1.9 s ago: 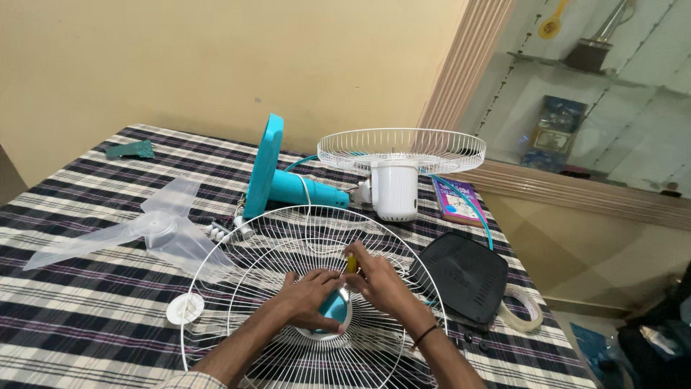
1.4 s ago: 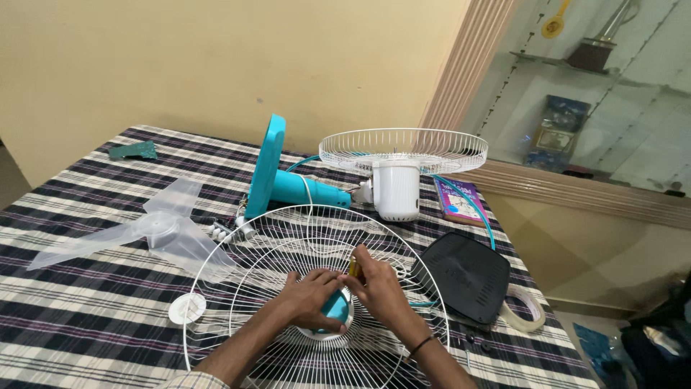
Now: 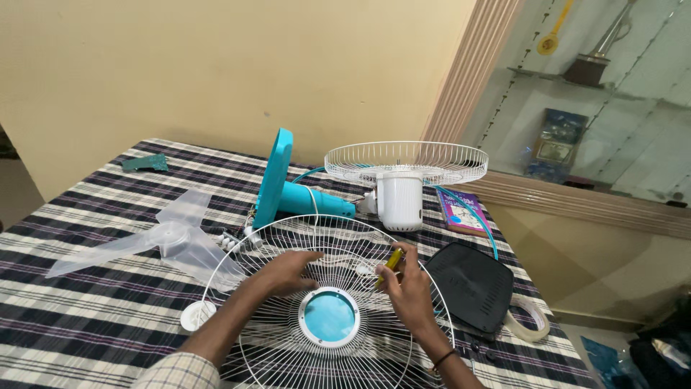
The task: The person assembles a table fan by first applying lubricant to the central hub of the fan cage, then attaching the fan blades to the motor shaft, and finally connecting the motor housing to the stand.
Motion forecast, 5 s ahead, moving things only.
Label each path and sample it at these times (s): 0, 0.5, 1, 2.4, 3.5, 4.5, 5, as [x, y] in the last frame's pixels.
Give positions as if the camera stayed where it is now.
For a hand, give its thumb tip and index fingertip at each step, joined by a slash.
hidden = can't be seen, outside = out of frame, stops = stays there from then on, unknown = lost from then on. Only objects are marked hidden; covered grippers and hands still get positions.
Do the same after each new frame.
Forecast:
yellow-handled screwdriver: [391, 265] [357, 252] [354, 257] [357, 270] [336, 287] [319, 293] [318, 300]
left hand: [318, 288]/[322, 254] [308, 311]/[310, 290] [296, 284]/[300, 270] [311, 271]/[306, 271] [311, 295]/[313, 289] [306, 314]/[304, 293] [301, 315]/[307, 291]
right hand: [380, 265]/[392, 245] [356, 251]/[356, 231] [350, 260]/[352, 242] [354, 270]/[355, 253] [319, 294]/[318, 290] [313, 300]/[316, 291] [317, 304]/[316, 295]

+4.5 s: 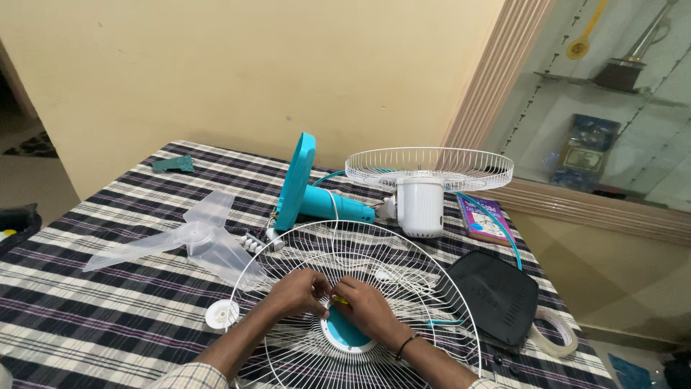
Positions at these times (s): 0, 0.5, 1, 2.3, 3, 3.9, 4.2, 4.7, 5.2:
yellow-handled screwdriver: [339, 299] [338, 306] [340, 301] [338, 301] [340, 302] [354, 268] [356, 270] [353, 273] [344, 276]
right hand: [333, 306]/[336, 297] [337, 310]/[336, 301] [336, 308]/[334, 301] [333, 307]/[331, 301] [334, 310]/[333, 303] [350, 270]/[351, 264] [352, 271]/[358, 262] [349, 276]/[350, 252] [341, 281]/[341, 257]

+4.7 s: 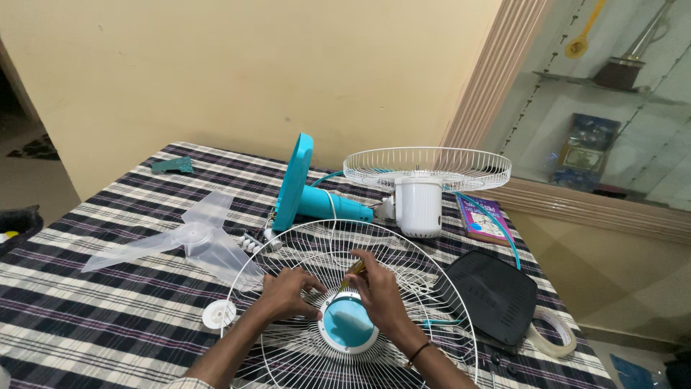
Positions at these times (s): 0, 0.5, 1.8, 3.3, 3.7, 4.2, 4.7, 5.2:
right hand: [347, 277]/[349, 253] [339, 281]/[340, 258] [339, 279]/[342, 254] [334, 279]/[339, 254] [333, 282]/[337, 255] [332, 284]/[334, 257] [328, 285]/[338, 256] [329, 280]/[336, 269]

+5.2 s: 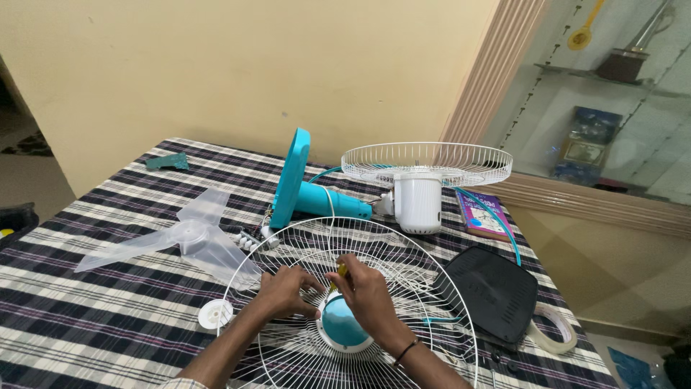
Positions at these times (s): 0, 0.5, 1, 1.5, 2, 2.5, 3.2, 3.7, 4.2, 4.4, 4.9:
yellow-handled screwdriver: [340, 273] [350, 261] [342, 271] stops
right hand: [328, 277]/[336, 266] [348, 263]/[350, 236] [341, 276]/[335, 251] [342, 277]/[335, 251] [340, 282]/[330, 258] [347, 268]/[345, 253] [342, 275]/[338, 252] [333, 281]/[329, 257] [341, 268]/[344, 249] [337, 272]/[340, 252] [336, 274]/[339, 252]

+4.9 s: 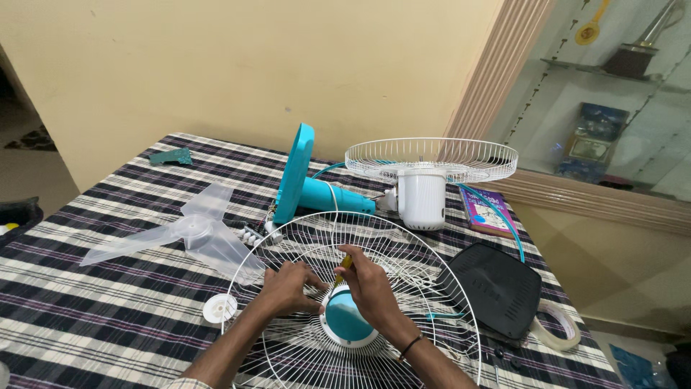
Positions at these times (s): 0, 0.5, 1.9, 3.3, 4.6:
yellow-handled screwdriver: [344, 267] [345, 265] [341, 270] [338, 272] [358, 258]
right hand: [337, 271]/[340, 249] [336, 269]/[339, 248] [332, 271]/[338, 261] [326, 280]/[337, 269] [354, 253]/[356, 253]

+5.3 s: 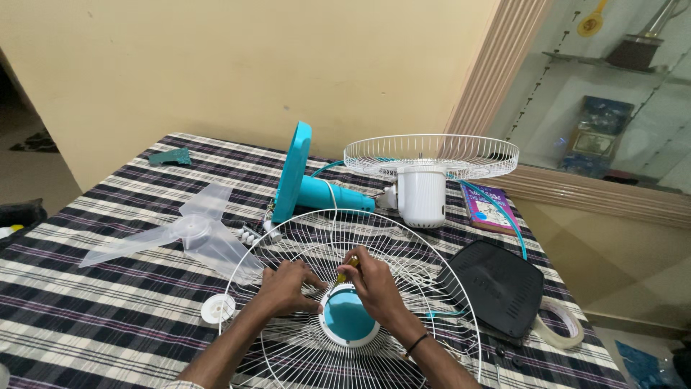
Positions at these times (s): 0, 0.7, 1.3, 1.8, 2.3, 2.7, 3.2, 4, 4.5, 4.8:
right hand: [340, 268]/[345, 263] [334, 269]/[351, 275] [354, 263]/[350, 248] [353, 267]/[345, 251] [348, 269]/[341, 254] [330, 276]/[348, 280] [355, 259]/[353, 255] [348, 270]/[337, 253] [331, 273]/[342, 270] [344, 265]/[354, 271]

